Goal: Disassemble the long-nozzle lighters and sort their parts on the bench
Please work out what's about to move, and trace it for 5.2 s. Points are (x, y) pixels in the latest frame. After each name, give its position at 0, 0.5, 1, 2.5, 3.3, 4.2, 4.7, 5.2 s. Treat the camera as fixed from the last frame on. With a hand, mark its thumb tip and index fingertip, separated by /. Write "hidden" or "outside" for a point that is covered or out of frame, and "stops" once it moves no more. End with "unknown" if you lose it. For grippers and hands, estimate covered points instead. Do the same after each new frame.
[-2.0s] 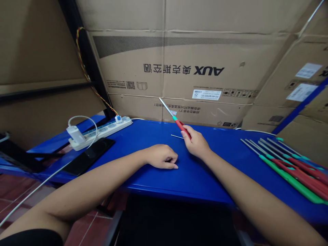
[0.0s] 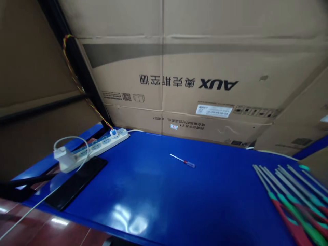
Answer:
small screwdriver with translucent purple handle: (184, 161) (184, 161) (183, 160) hidden (297, 186) (301, 210) (299, 209) (309, 211)
red long-nozzle lighter: hidden hidden outside hidden (223, 211) (215, 205) (199, 200) (191, 189)
red long-nozzle lighter: hidden hidden hidden hidden (234, 197) (231, 198) (207, 193) (198, 190)
red long-nozzle lighter: hidden hidden hidden hidden (243, 196) (242, 196) (214, 189) (206, 186)
green long-nozzle lighter: (297, 217) (297, 217) (297, 217) outside (228, 207) (230, 209) (219, 206) (215, 212)
green long-nozzle lighter: hidden hidden hidden outside (256, 217) (254, 217) (246, 205) (246, 205)
orange long-nozzle lighter: hidden hidden outside outside (264, 240) (257, 232) (250, 224) (250, 224)
orange long-nozzle lighter: hidden hidden outside outside (271, 218) (265, 213) (258, 205) (258, 205)

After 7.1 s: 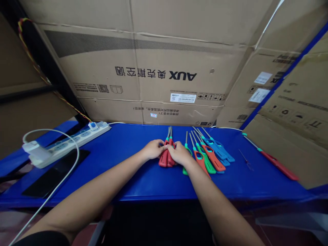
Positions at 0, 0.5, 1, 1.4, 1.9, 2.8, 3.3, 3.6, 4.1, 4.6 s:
small screwdriver with translucent purple handle: (247, 161) (247, 161) (247, 161) (247, 161) (247, 161) (261, 166) (260, 164) (260, 162) (167, 124) (151, 130)
red long-nozzle lighter: (162, 157) (175, 151) (208, 149) (229, 148) stops
red long-nozzle lighter: (166, 157) (178, 151) (213, 150) (235, 149) (239, 151) stops
red long-nozzle lighter: (171, 156) (184, 148) (219, 152) (242, 154) stops
green long-nozzle lighter: (186, 167) (186, 167) (188, 159) (181, 160) (176, 162) (178, 158) (175, 159) (161, 155) (155, 155) (156, 159)
green long-nozzle lighter: (207, 161) (207, 161) (211, 167) (203, 166) (196, 161) stops
orange long-nozzle lighter: (200, 162) (203, 167) (206, 172) (195, 172) (189, 166) stops
orange long-nozzle lighter: (213, 158) (213, 158) (217, 161) (207, 161) (204, 159) stops
blue long-nozzle lighter: (219, 154) (219, 154) (222, 157) (215, 160) (213, 160) (216, 159) (216, 159) (216, 159) hidden hidden
left hand: (169, 147)/(167, 147) (179, 134)/(179, 133) (217, 166)/(220, 155) (209, 171)/(211, 160) (192, 153)/(193, 144) (185, 159)/(180, 142) (180, 161)/(180, 146) (163, 161)/(168, 144) (152, 164)/(157, 149) (152, 162)/(157, 155)
right hand: (167, 146)/(171, 147) (178, 141)/(183, 134) unknown

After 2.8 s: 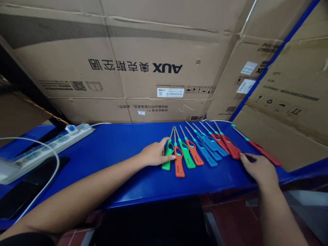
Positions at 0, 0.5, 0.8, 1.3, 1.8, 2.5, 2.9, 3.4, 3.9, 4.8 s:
small screwdriver with translucent purple handle: (247, 156) (246, 155) (246, 153) (149, 127) (131, 134) (140, 136) (142, 137) (145, 137) (145, 139) (145, 146)
green long-nozzle lighter: (168, 156) (165, 157) (150, 154) (144, 155) (145, 159) stops
left hand: (174, 156)/(169, 139) (170, 160)/(169, 143) (151, 161)/(157, 142) (140, 165)/(145, 148) (140, 163)/(145, 155) (141, 165)/(142, 156) (141, 164)/(141, 157) (140, 165)/(140, 157) (150, 165)/(152, 156) (151, 164)/(156, 155)

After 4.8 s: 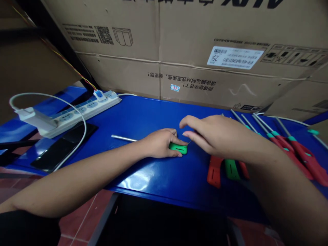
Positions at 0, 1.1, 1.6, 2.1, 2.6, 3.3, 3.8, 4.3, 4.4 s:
small screwdriver with translucent purple handle: (190, 141) (189, 141) (190, 140) (181, 206) (181, 206) (223, 196) (197, 138) hidden hidden
right hand: (188, 134)/(187, 131) (186, 137)/(186, 135) (189, 134)/(186, 131) (189, 158)/(190, 157) (190, 222)/(184, 213) (235, 201)/(227, 195) (199, 130)/(198, 135) (185, 138)/(187, 139) (188, 145)/(181, 143)

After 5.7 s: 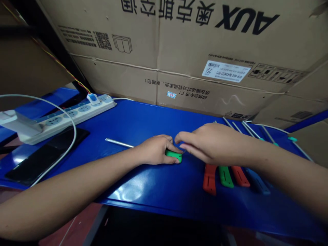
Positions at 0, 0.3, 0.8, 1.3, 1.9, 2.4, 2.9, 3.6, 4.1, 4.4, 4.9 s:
small screwdriver with translucent purple handle: (185, 151) (203, 154) (246, 163) (260, 177) (227, 160) (204, 148) (202, 150) (199, 151) (196, 152) (194, 152) (193, 155)
green long-nozzle lighter: (171, 154) (171, 154) (174, 140) (165, 137) stops
green long-nozzle lighter: (225, 175) (225, 175) (225, 175) (225, 175) (259, 182) (177, 160) stops
orange long-nozzle lighter: (239, 175) (239, 175) (239, 175) (239, 175) (244, 187) (236, 184) stops
left hand: (178, 163)/(182, 157) (179, 163)/(181, 158) (176, 144)/(181, 137) (219, 183)/(223, 178) (257, 179)/(261, 183) (180, 170)/(182, 157) (179, 170)/(182, 156) (180, 169)/(186, 160) (180, 169)/(189, 159) stops
right hand: (186, 150)/(183, 146) (182, 150)/(180, 145) (252, 163)/(249, 163) (270, 177)/(264, 180) unknown

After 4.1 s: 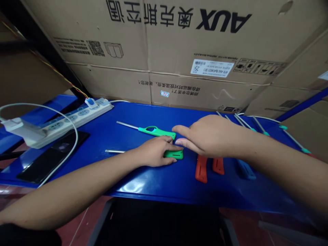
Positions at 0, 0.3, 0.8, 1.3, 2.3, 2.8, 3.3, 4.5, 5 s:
small screwdriver with translucent purple handle: (187, 144) (185, 144) (185, 146) (184, 149) (167, 169) (152, 205) (207, 127) (209, 131) (203, 143)
left hand: (175, 162)/(183, 152) (175, 161)/(182, 153) (175, 162)/(183, 151) (179, 161)/(184, 151) (179, 159)/(180, 148) (180, 159)/(182, 147) (178, 160)/(182, 147) (180, 155)/(179, 152) (178, 155)/(177, 151)
right hand: (181, 143)/(179, 137) (183, 148)/(179, 141) (185, 145)/(178, 143) (186, 145)/(182, 139) (188, 152)/(181, 155) (153, 211)/(160, 202) (192, 127)/(190, 135) (201, 127)/(205, 126) (192, 141)/(197, 143)

